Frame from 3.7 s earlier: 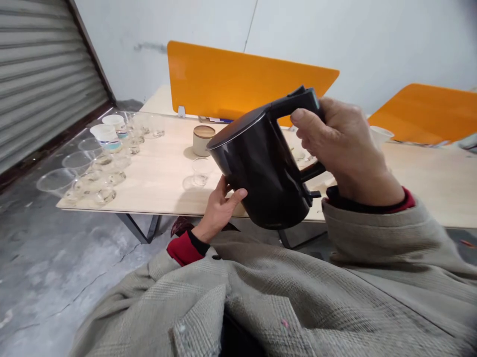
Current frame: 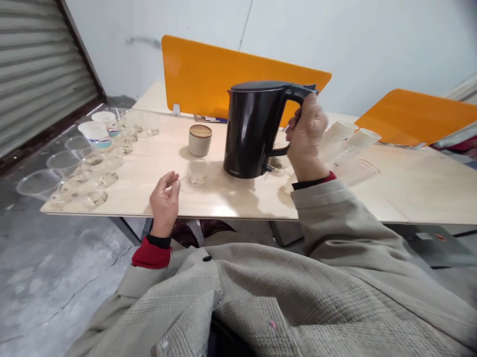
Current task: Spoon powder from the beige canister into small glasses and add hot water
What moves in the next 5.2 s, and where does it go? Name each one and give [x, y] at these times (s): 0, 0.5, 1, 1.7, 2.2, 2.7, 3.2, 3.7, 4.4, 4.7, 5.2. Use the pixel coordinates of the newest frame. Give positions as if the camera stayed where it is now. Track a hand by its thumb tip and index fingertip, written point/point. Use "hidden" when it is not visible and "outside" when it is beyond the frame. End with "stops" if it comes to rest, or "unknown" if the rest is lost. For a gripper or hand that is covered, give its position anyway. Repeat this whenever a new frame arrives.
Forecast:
black electric kettle: [252, 130] [247, 126] [243, 123] [245, 120] stops
left hand: [180, 179]/[175, 172] [176, 178]/[172, 172] [177, 180]/[173, 172] [177, 180]/[173, 173] [177, 179]/[172, 171] [182, 176]/[177, 164] [188, 184]/[186, 171] [190, 187]/[192, 175] [189, 183]/[183, 172] stops

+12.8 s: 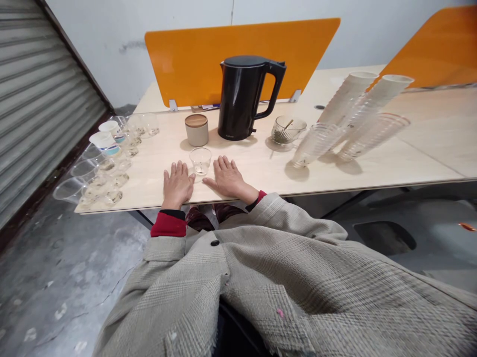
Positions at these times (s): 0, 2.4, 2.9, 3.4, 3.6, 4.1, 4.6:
long gold spoon: [287, 126] [304, 101] [216, 140] [207, 156] [207, 156] [223, 129] [295, 114]
right hand: [203, 179]/[215, 160] [323, 85]/[320, 91] [232, 126]/[224, 134] [216, 144]/[211, 150] [216, 145]/[211, 151] [241, 116]/[233, 123] [296, 109]/[301, 105]

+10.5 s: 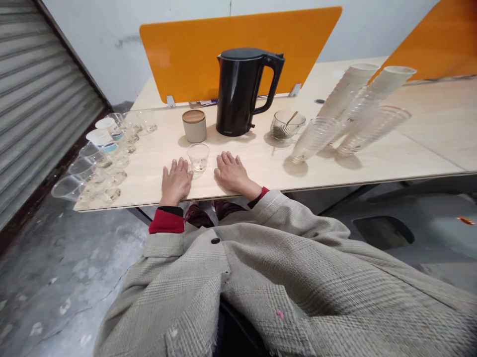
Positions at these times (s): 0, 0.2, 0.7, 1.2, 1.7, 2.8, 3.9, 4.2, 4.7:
small clear plastic cup: [198, 158] [198, 158] [198, 158] [198, 158] [198, 158] [197, 153] [151, 136] stops

